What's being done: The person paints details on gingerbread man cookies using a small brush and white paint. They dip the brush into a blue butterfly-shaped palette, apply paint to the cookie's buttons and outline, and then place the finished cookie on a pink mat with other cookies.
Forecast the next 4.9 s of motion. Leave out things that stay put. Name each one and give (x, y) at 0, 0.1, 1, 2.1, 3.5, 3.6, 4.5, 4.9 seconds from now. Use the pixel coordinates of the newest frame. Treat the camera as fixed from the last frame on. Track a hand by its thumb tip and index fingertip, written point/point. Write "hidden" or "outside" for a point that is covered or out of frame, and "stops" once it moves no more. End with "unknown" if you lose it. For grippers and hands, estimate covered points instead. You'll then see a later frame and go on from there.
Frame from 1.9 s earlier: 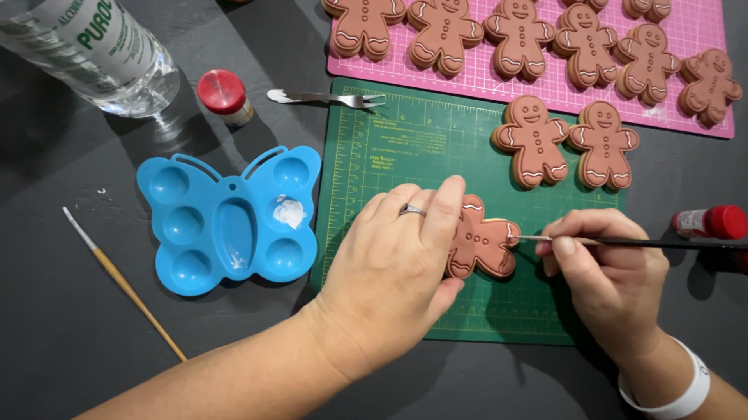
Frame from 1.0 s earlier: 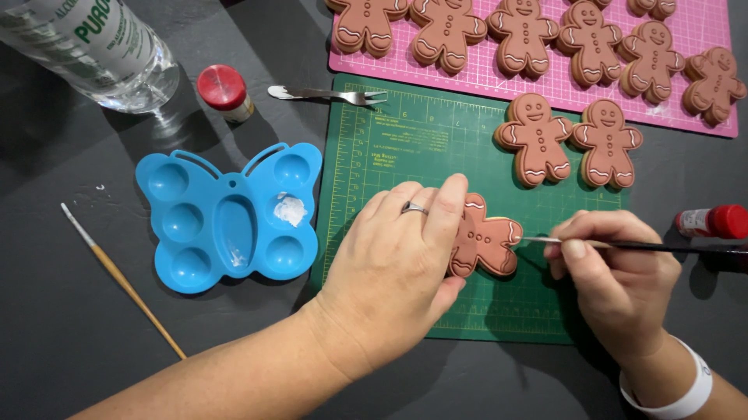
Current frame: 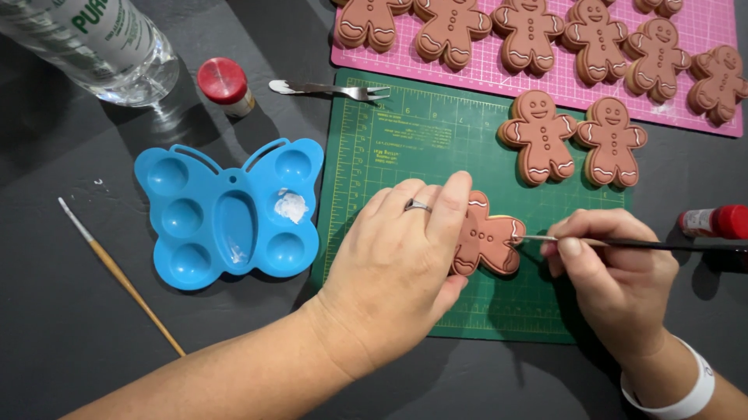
right hand: (569, 235)/(563, 237) (569, 236)/(563, 239) (568, 236)/(561, 237) (570, 224)/(562, 225) (568, 227)/(557, 225) stops

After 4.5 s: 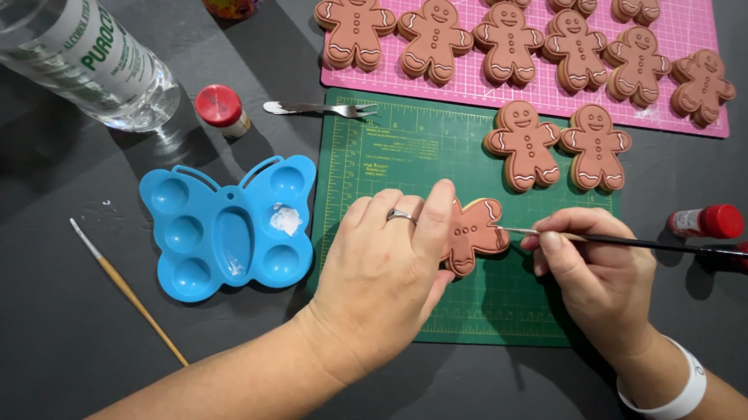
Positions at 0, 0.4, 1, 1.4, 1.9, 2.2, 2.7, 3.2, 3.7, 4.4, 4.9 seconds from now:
right hand: (551, 231)/(541, 231) (553, 233)/(545, 233) (550, 235)/(542, 234) (551, 236)/(543, 238) (549, 241)/(544, 244) (549, 244)/(544, 247) (557, 236)/(548, 235) (552, 230)/(543, 233) (553, 233)/(544, 234) (550, 235)/(544, 237) (551, 239)/(546, 240)

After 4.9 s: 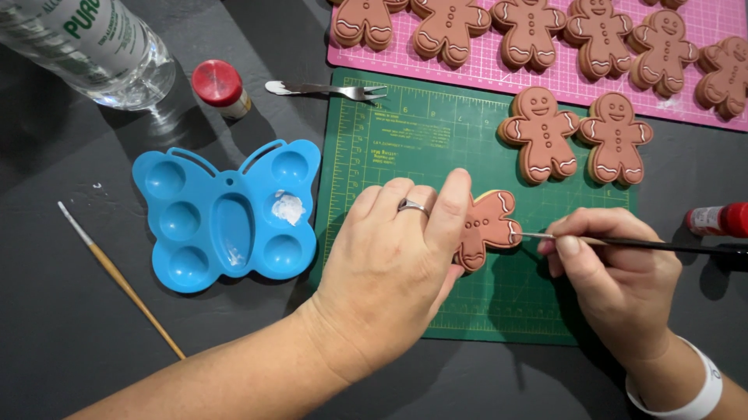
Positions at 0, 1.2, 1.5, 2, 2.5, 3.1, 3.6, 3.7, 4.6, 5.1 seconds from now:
black-handled fine paintbrush: (638, 243) (635, 250) (639, 252) (685, 254) (661, 255) (655, 258) (655, 258) (654, 259) (655, 264) (654, 270)
gingerbread man cookie: (477, 224) (475, 226) (476, 225) (489, 231) (497, 232) stops
left hand: (451, 259)/(463, 173) (451, 261)/(460, 175) (450, 261)/(460, 175) (472, 308)/(513, 226) (475, 315)/(472, 302) (481, 315)/(489, 283) stops
right hand: (566, 234)/(561, 235) (565, 242)/(559, 244) (575, 247)/(568, 246) (611, 232)/(597, 232) (585, 242)/(574, 243) (583, 242)/(574, 242) (584, 245)/(576, 244) (582, 243)/(572, 244) (578, 254)/(570, 251) (574, 261)/(567, 259)

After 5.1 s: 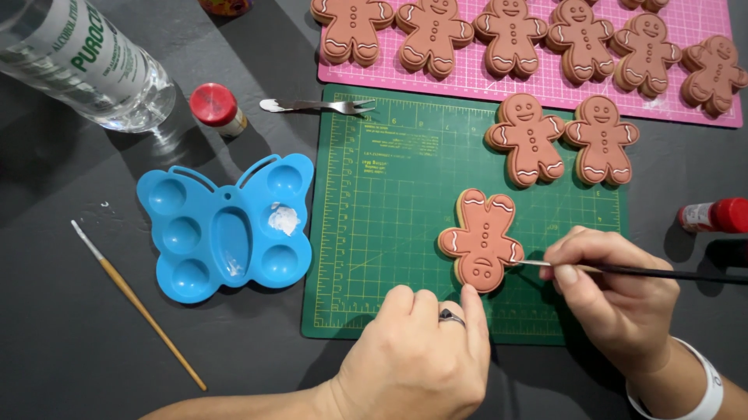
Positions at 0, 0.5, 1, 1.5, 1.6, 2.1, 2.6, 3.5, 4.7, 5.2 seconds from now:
black-handled fine paintbrush: (637, 272) (636, 272) (635, 268) (635, 267) (637, 265) (634, 257) (635, 258) (632, 268) (661, 257) (611, 257)
gingerbread man cookie: (483, 239) (483, 239) (483, 237) (483, 238) (483, 238) (481, 238) (481, 238) (481, 238) (481, 237) (492, 251)
left hand: (469, 320)/(474, 292) (468, 320)/(475, 295) (469, 320)/(476, 294) (469, 319)/(476, 294) (470, 319)/(476, 293) (467, 317)/(474, 292) (467, 316)/(473, 294) (464, 317)/(473, 295) (467, 316)/(475, 294) (480, 374)/(483, 309)
right hand: (561, 266)/(555, 263) (565, 268)/(559, 266) (564, 263)/(557, 261) (560, 261)/(558, 261) (563, 260)/(560, 258) (575, 245)/(567, 245) (567, 248)/(562, 247) (563, 263)/(558, 259) (611, 253)/(603, 252) (581, 255)/(580, 242)

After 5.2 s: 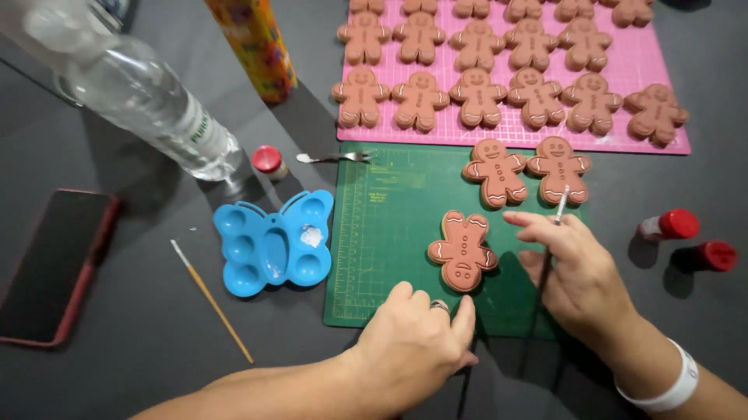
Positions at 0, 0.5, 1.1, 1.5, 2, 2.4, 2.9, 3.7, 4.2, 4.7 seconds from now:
black-handled fine paintbrush: (549, 247) (535, 240) (510, 219) (714, 21) (683, 30) (678, 96) (706, 127) (588, 253) (387, 206) (349, 185)
gingerbread man cookie: (463, 250) (459, 222) (476, 206) (680, 19) (641, 37) (638, 49) stops
gingerbread man cookie: (656, 113) (656, 113) (656, 113) (656, 113) (656, 113) (655, 99) (639, 114) (431, 283) stops
left hand: (469, 359)/(465, 299) (435, 290)/(407, 233) (431, 282)/(404, 245) (427, 287)/(411, 238) (423, 290)/(410, 244) (435, 287)/(418, 242) (462, 337)/(446, 291) (407, 349)/(409, 364) (468, 401)/(468, 413) (485, 393)/(485, 407)
right hand: (529, 249)/(525, 238) (498, 258)/(511, 213) (508, 215)/(496, 201) (666, 41)/(740, 15) (636, 49)/(707, 32) (644, 112)/(703, 99) (636, 150)/(677, 156) (547, 254)/(544, 243) (348, 226)/(347, 217) (316, 220)/(318, 215)

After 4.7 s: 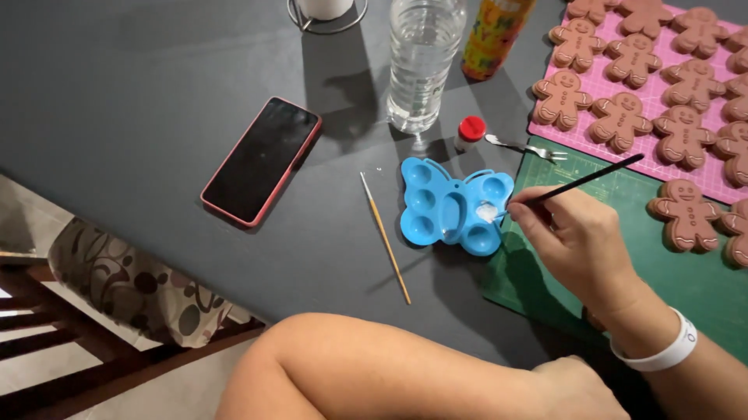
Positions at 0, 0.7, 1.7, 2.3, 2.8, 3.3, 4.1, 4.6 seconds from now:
black-handled fine paintbrush: (569, 187) (559, 186) (567, 187) outside outside outside outside outside
gingerbread man cookie: (591, 317) hidden hidden (633, 314) (617, 301) (625, 291) stops
left hand: outside outside outside (620, 344)/(642, 266) (608, 353)/(641, 246) (597, 327)/(640, 235) (596, 324)/(633, 230) (597, 324)/(634, 231)
right hand: (516, 208)/(517, 204) (507, 208)/(508, 203) (516, 202)/(517, 198) outside (706, 302)/(697, 298) (701, 291)/(699, 294) (696, 284)/(693, 287) (695, 285)/(691, 288)

